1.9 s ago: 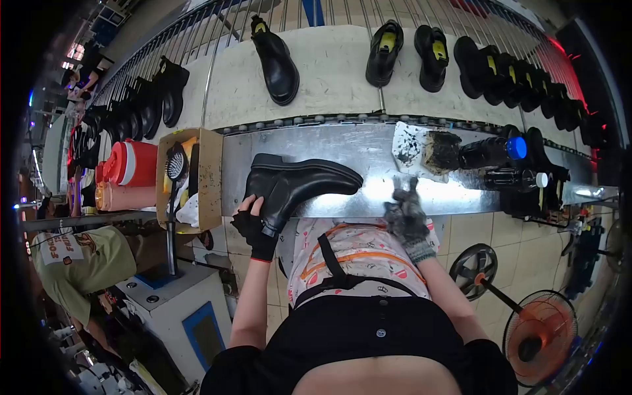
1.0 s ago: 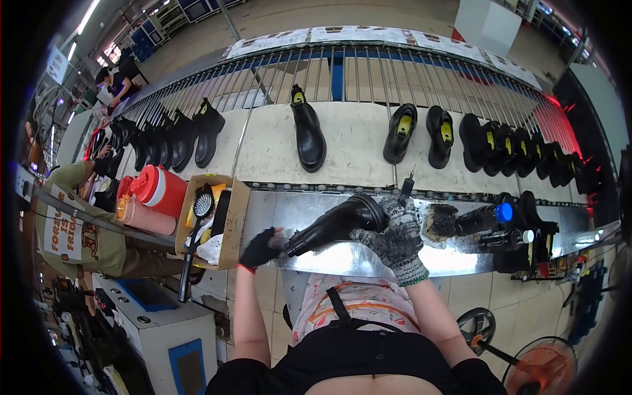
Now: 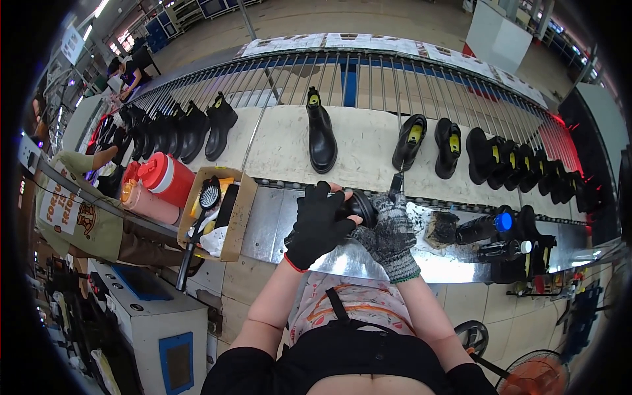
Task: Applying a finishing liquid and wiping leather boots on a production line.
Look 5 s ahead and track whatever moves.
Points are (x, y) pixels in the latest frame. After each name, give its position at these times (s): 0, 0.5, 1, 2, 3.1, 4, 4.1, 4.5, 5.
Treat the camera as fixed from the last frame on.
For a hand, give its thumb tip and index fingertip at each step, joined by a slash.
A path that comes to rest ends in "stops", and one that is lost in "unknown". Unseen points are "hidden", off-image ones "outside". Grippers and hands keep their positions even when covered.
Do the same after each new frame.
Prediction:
black leather ankle boot: (355, 210) (324, 225) (353, 205) (332, 216) (378, 127) (379, 136) stops
black leather ankle boot: (321, 134) (321, 134) (321, 134) (321, 134) (321, 134) (323, 173) (327, 195) (332, 222) (337, 218)
syringe applicator barrel: (397, 184) (391, 180) (398, 176) (393, 169) (431, 256) (431, 255) (431, 253) (433, 264) (451, 246)
left hand: (357, 222)/(348, 195) (411, 270)/(404, 226) (355, 232)/(349, 212) (400, 277)/(405, 243) (387, 131)/(374, 122) (322, 167)/(319, 165) (326, 194)/(320, 186) (312, 180)/(317, 172) (292, 183)/(323, 197)
right hand: (351, 227)/(366, 198) (360, 216)/(360, 206) (351, 219)/(372, 200) (367, 209)/(370, 201) (422, 263)/(428, 261) (422, 260)/(428, 257) (422, 258)/(428, 255) (421, 274)/(431, 261) (441, 262)/(457, 246)

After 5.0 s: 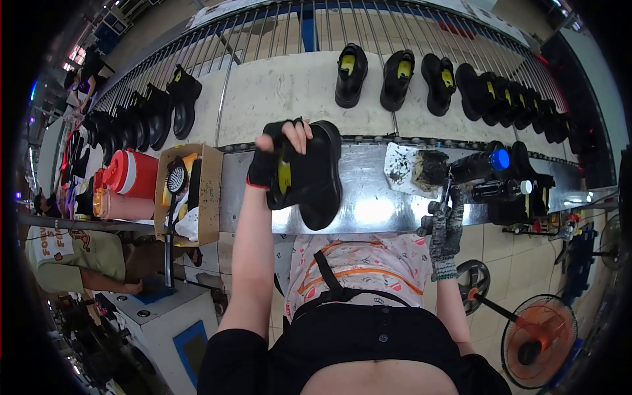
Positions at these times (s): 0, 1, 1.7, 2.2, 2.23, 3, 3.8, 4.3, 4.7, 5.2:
black leather ankle boot: (311, 176) (315, 190) (303, 181) (287, 167) (287, 167) (291, 166) (297, 174) (319, 192) (327, 196) (327, 200)
syringe applicator barrel: (446, 190) (370, 177) (355, 175) (338, 186) (338, 186) (344, 198) (369, 185) (368, 185) (364, 192) (360, 213)
left hand: (253, 144)/(294, 153) (254, 206)/(299, 201) (234, 187)/(287, 180) (219, 140)/(262, 144) (220, 136)/(261, 142) (226, 116)/(256, 127) (271, 154)/(249, 148) (311, 205)/(273, 194) (322, 226)/(292, 209) (318, 244)/(307, 223)
right hand: (438, 208)/(454, 189) (379, 234)/(379, 199) (367, 202)/(382, 194) (339, 209)/(356, 199) (340, 209)/(357, 200) (349, 214)/(358, 208) (379, 193)/(376, 201) (373, 195)/(372, 199) (372, 205)/(369, 210) (375, 213)/(373, 217)

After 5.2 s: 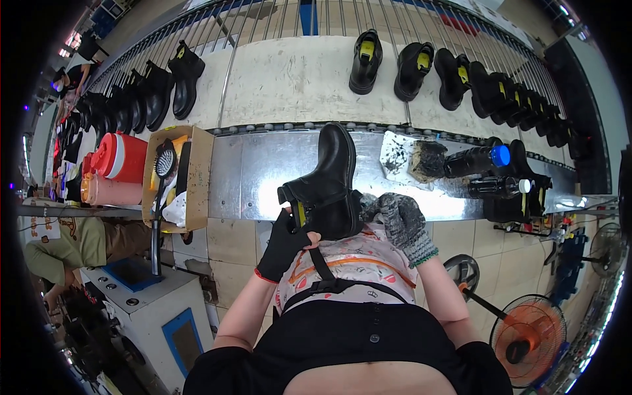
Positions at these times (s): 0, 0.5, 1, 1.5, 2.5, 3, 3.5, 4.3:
black leather ankle boot: (328, 188) (335, 184) (339, 178) (325, 159) (329, 54) stops
syringe applicator barrel: (363, 202) (379, 220) (389, 222) (412, 200) (414, 198) (415, 200) (407, 211) (407, 234)
left hand: (317, 234)/(305, 211) (336, 227)/(325, 207) (331, 212)/(329, 195) (302, 188)/(316, 177) (381, 135)/(383, 109) (373, 159)/(372, 153) (360, 203)/(375, 190) (393, 254)/(397, 218)
right hand: (380, 204)/(376, 208) (391, 238)/(387, 235) (402, 250)/(390, 248) (416, 230)/(411, 220) (396, 202)/(409, 192) (397, 210)/(411, 198) (393, 224)/(415, 195) (457, 254)/(474, 220)

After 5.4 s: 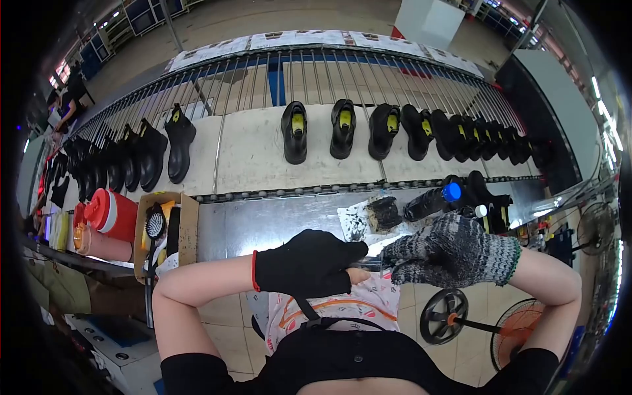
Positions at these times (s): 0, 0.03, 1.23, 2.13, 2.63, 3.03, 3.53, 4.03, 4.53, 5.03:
syringe applicator barrel: (367, 264) (368, 266) (348, 233) (336, 210) (343, 206) (340, 206) (320, 225) (329, 235) (326, 234) (316, 236)
syringe plunger: (386, 264) (386, 266) (372, 230) (360, 194) (359, 191) (360, 192) (360, 234) (353, 240) stops
plastic bottle of black liquid with blue neck: (429, 202) (429, 202) (429, 202) (429, 202) (429, 202) (429, 202) (429, 202) (429, 202) (427, 197) (364, 259)
blue bottle cap: (451, 193) (451, 193) (451, 193) (451, 193) (451, 193) (451, 193) (451, 193) (451, 193) (447, 180) (351, 240)
left hand: (363, 281)/(353, 261) (363, 283)/(355, 261) (351, 249)/(343, 233) (342, 216)/(336, 207) (341, 207)/(348, 219) (334, 205)/(345, 224) (324, 227)/(326, 234) (333, 242)/(330, 241) (341, 237)/(340, 233) (343, 248)/(363, 217)
right hand: (409, 272)/(387, 257) (408, 276)/(388, 261) (383, 249)/(380, 227) (363, 213)/(363, 201) (361, 206)/(366, 184) (360, 203)/(363, 187) (357, 240)/(365, 236) (381, 233)/(392, 228) (419, 194)/(449, 191) (371, 273)/(357, 243)

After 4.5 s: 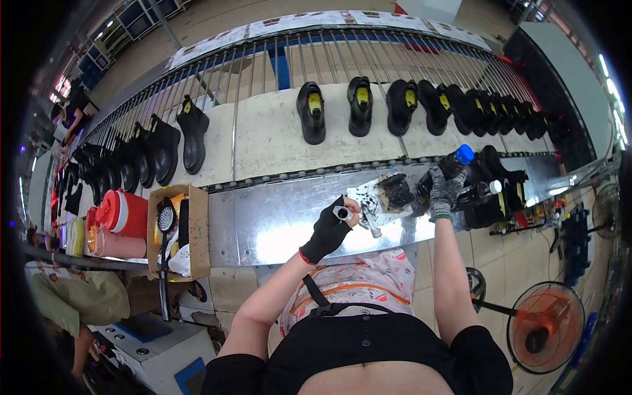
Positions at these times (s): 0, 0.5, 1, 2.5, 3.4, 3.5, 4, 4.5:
syringe applicator barrel: (342, 213) (330, 216) (282, 234) (350, 217) stops
plastic bottle of black liquid with blue neck: (444, 172) (362, 231) (324, 231) (328, 210) (334, 207) (333, 207) (337, 208) (348, 206)
blue bottle cap: (464, 154) (362, 217) (301, 219) hidden hidden hidden hidden hidden
left hand: (358, 216)/(356, 212) (359, 227)/(379, 194) (305, 224)/(307, 209) (356, 227)/(354, 205) stops
right hand: (436, 169)/(467, 166) (389, 253)/(374, 221) (326, 261)/(331, 222) (375, 201)/(357, 174) (376, 197)/(357, 170) (376, 198)/(356, 170) (370, 202)/(353, 174) (367, 218)/(354, 179)

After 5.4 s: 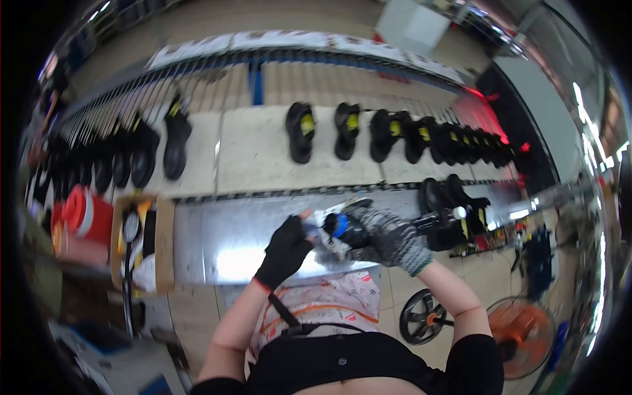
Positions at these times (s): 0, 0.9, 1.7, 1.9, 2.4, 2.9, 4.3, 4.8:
syringe applicator barrel: (307, 227) (294, 206) (249, 206) (258, 207) (258, 214) (286, 224) (364, 234) (372, 245)
syringe plunger: hidden hidden (343, 240) (343, 240) (343, 240) (374, 236) (383, 230) (396, 244)
plastic bottle of black liquid with blue neck: (355, 229) (348, 237) (415, 204) (417, 202) (410, 207) stops
blue bottle cap: (312, 232) (337, 216) (441, 178) (438, 190) (433, 197) stops
left hand: (313, 238)/(310, 211) (326, 231)/(329, 201) (276, 215)/(287, 192) (277, 217)/(292, 196) (283, 219)/(295, 207) (305, 228)/(309, 229) (363, 240)/(363, 231) (366, 247)/(363, 240)
right hand: (349, 257)/(352, 215) (331, 264)/(337, 219) (401, 207)/(414, 188) (405, 199)/(427, 189) (371, 249)/(385, 234) (371, 245)/(383, 229) (402, 240)/(399, 226) (388, 257)/(394, 247)

